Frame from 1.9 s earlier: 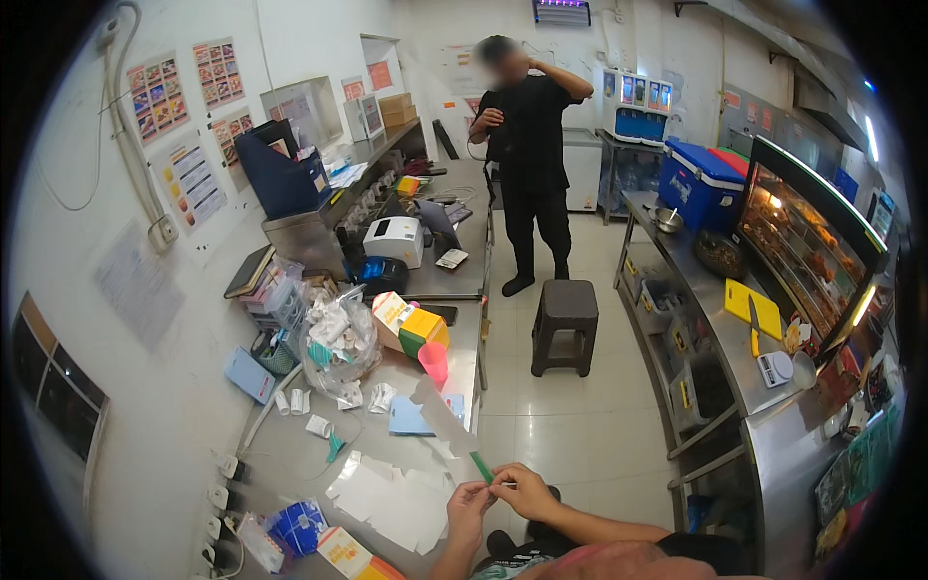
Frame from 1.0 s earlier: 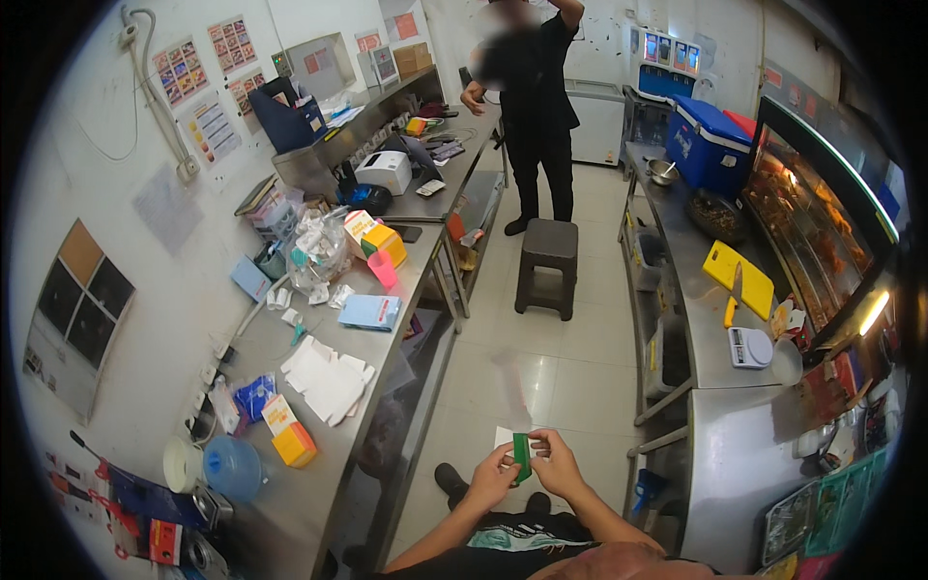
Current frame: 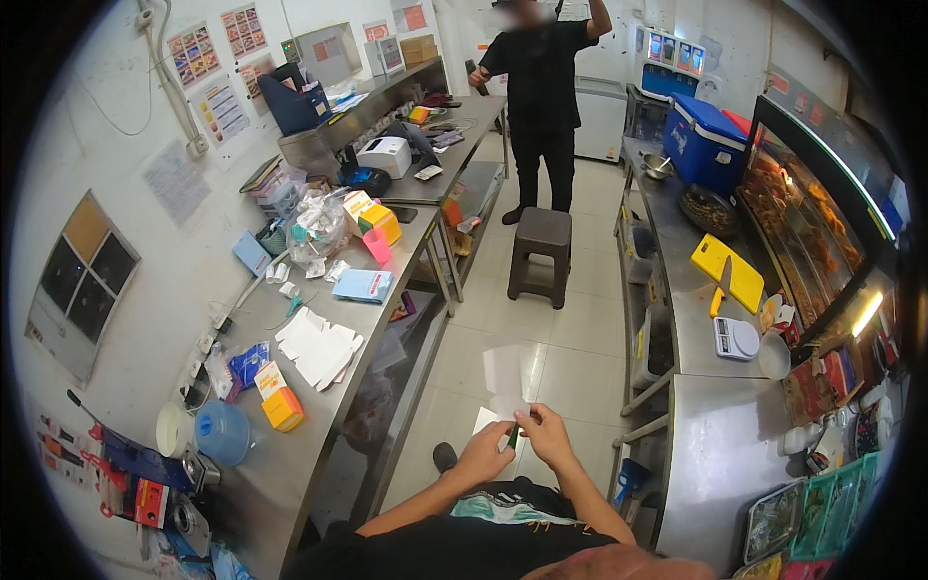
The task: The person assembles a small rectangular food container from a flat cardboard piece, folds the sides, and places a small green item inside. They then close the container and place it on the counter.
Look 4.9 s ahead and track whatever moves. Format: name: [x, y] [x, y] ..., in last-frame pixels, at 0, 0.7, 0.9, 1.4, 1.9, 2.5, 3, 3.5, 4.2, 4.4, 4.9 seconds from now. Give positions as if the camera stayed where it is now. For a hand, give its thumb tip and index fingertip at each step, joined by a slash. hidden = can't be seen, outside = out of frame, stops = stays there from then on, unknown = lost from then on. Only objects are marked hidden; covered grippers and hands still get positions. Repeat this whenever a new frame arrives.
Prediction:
orange, yellow and green cardboard food box: [506, 402] [506, 406] [494, 392] [459, 374] [462, 409] [467, 415] [465, 417] [466, 422] [455, 409] [454, 416] [450, 415]
left hand: [511, 448]/[514, 424] [506, 451]/[510, 426] [512, 447]/[515, 420] [501, 401]/[490, 388] [503, 418]/[496, 402] [504, 409]/[505, 404] [504, 410]/[509, 403] [495, 413]/[498, 405] [491, 422]/[490, 411] [492, 428]/[491, 421] [485, 433]/[474, 413]
right hand: [517, 414]/[520, 411] [513, 418]/[521, 410] [512, 419]/[522, 406] [515, 428]/[504, 404] [526, 407]/[525, 404] [521, 404]/[520, 404] [519, 405]/[516, 404] [514, 417]/[514, 413] [500, 426]/[505, 420] [494, 432]/[505, 420] [554, 307]/[570, 259]

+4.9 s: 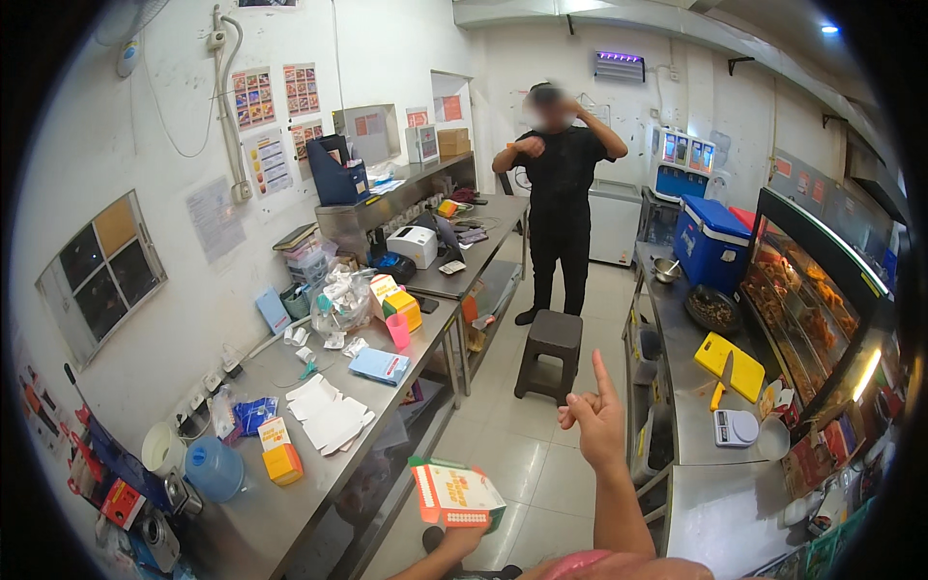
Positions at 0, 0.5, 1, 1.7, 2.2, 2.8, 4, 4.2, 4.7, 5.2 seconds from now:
orange, yellow and green cardboard food box: [457, 494] [514, 508] [547, 520] [513, 485] [501, 504] [501, 510] [503, 509] [505, 503] [485, 475] [501, 370]
left hand: [489, 514]/[481, 495] [503, 546]/[509, 536] [510, 533]/[510, 531] [538, 517]/[532, 499] [517, 500]/[516, 503] [518, 516]/[521, 514] [513, 519]/[514, 516] [515, 512]/[516, 510] [486, 477]/[485, 475] [504, 371]/[502, 369]
right hand: [572, 400]/[589, 359] [552, 486]/[544, 488] [562, 513]/[559, 516] [552, 491]/[548, 489] [531, 504]/[534, 502] [535, 507]/[529, 510] [525, 518]/[521, 521] [526, 511]/[523, 516] [493, 476]/[493, 480] [510, 365]/[511, 370]

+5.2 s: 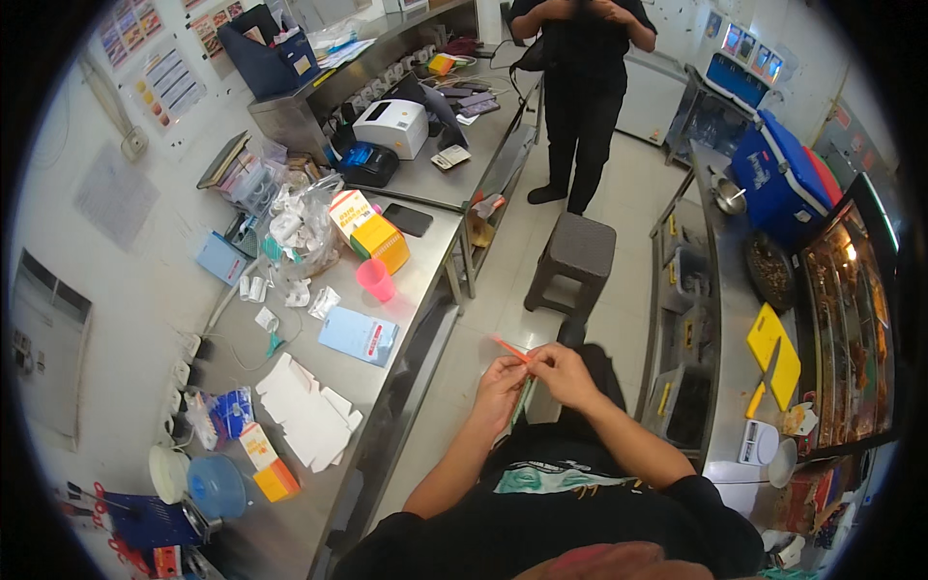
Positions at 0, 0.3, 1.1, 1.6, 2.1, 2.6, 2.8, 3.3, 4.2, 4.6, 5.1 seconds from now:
orange, yellow and green cardboard food box: [518, 365] [501, 348] [511, 371] [462, 483] [360, 528] [283, 542] [277, 535] [262, 530] [288, 560] [338, 566] [420, 522]
left hand: [521, 368]/[518, 359] [505, 345]/[504, 341] [524, 384]/[522, 379] [472, 488]/[468, 479] [374, 535]/[369, 528] [293, 542]/[287, 539] [292, 532]/[289, 526] [272, 531]/[269, 523] [289, 561]/[275, 545] [316, 535]/[320, 531] [408, 486]/[403, 481]
right hand: [531, 365]/[531, 366] [513, 346]/[514, 348] [533, 377]/[531, 378] [552, 343]/[566, 313] [482, 408]/[483, 400] [296, 540]/[297, 535] [288, 541]/[288, 536] [276, 529]/[275, 523] [284, 559]/[267, 543] [332, 559]/[313, 549] [422, 495]/[422, 481]

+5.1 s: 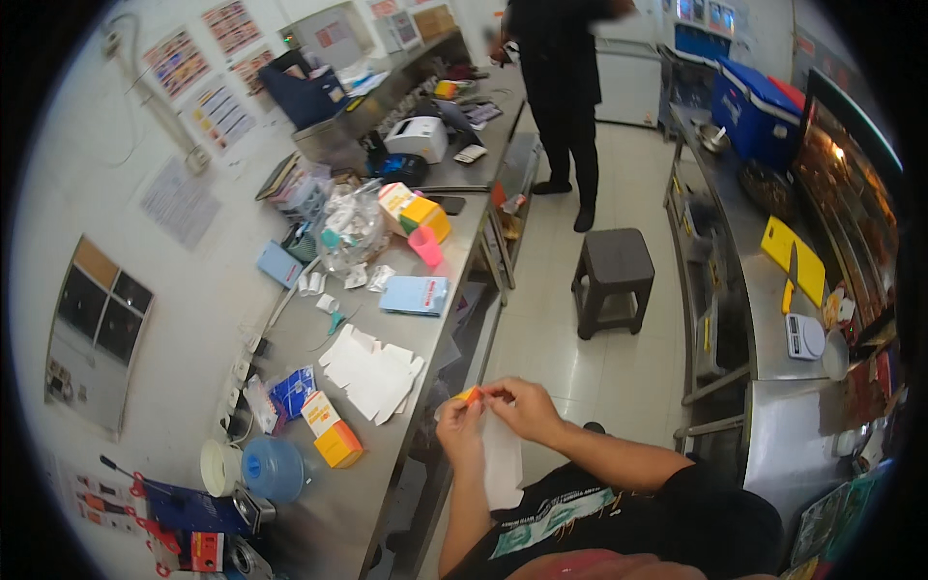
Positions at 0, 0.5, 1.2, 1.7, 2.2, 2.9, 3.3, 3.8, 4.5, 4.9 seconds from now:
orange, yellow and green cardboard food box: [490, 439] [561, 360] [524, 367] [322, 412] [292, 372] [349, 349] [368, 356] [315, 378] [277, 451] [257, 502]
left hand: [474, 401]/[470, 397] [551, 334]/[551, 334] [513, 341]/[505, 339] [323, 404]/[315, 398] [323, 419]/[317, 413] [357, 347]/[358, 343] [342, 347]/[338, 348] [330, 363]/[329, 362] [294, 448]/[288, 442] [267, 501]/[262, 494]
right hand: [489, 401]/[488, 390] [570, 332]/[564, 330] [530, 339]/[527, 336] [324, 400]/[321, 392] [324, 344]/[327, 336] [369, 332]/[349, 328] [354, 329]/[353, 327] [325, 347]/[323, 351] [280, 439]/[280, 441] [264, 492]/[262, 492]

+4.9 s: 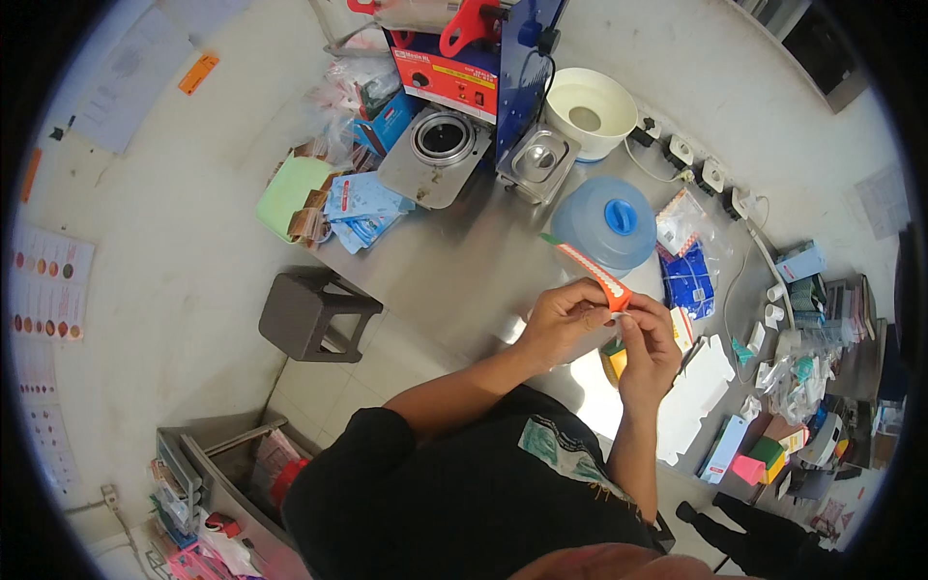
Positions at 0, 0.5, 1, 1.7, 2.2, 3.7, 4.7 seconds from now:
orange, yellow and green cardboard food box: [599, 281] [459, 256] [426, 249] [432, 273] [576, 226] outside outside
steel pan lid: [538, 159] [544, 161] [587, 141] [544, 157] [544, 157] hidden hidden
left hand: [605, 317]/[615, 304] [436, 284]/[441, 278] [405, 275]/[408, 271] [423, 273]/[425, 267] [556, 256]/[559, 251] outside outside
right hand: [623, 321]/[622, 315] [548, 159]/[561, 167] [585, 134]/[595, 146] [533, 191]/[528, 188] [573, 291]/[588, 281] outside outside

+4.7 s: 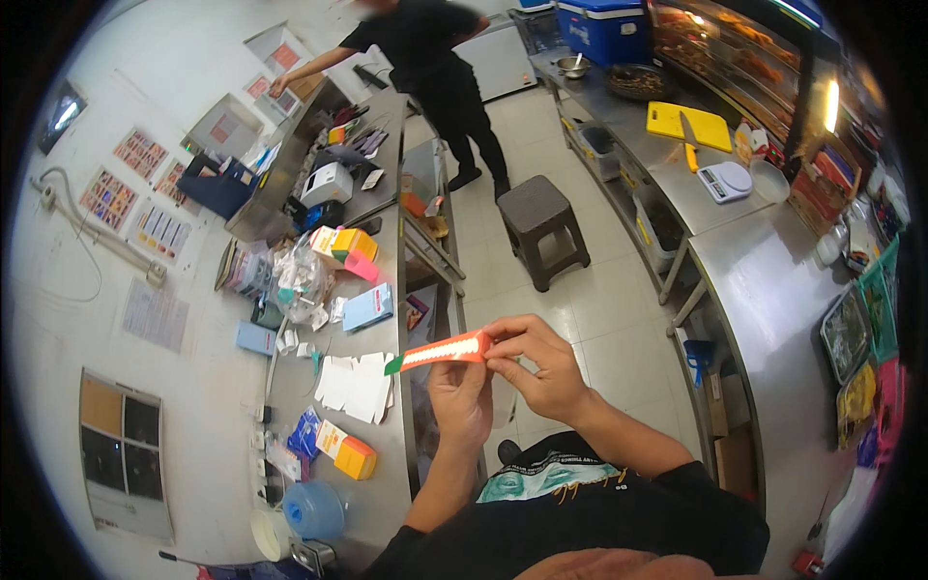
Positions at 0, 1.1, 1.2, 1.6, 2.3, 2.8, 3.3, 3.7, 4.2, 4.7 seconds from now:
orange, yellow and green cardboard food box: [444, 352] [577, 273] [576, 250] [545, 170] [509, 198] [512, 167] [511, 180] [512, 190] [502, 194] [519, 199]
left hand: [476, 360]/[466, 342] [563, 323]/[565, 315] [573, 299]/[572, 290] [563, 200]/[561, 203] [554, 189]/[555, 191] [560, 181]/[559, 180] [558, 185]/[558, 185] [552, 186]/[552, 182] [544, 192]/[542, 189] [541, 212]/[540, 209]
right hand: [494, 365]/[493, 355] [607, 281]/[607, 289] [602, 259]/[601, 266] [576, 191]/[579, 194] [559, 179]/[558, 175] [564, 164]/[562, 164] [564, 166]/[562, 167] [561, 174]/[558, 172] [551, 184]/[552, 180] [551, 210]/[553, 203]

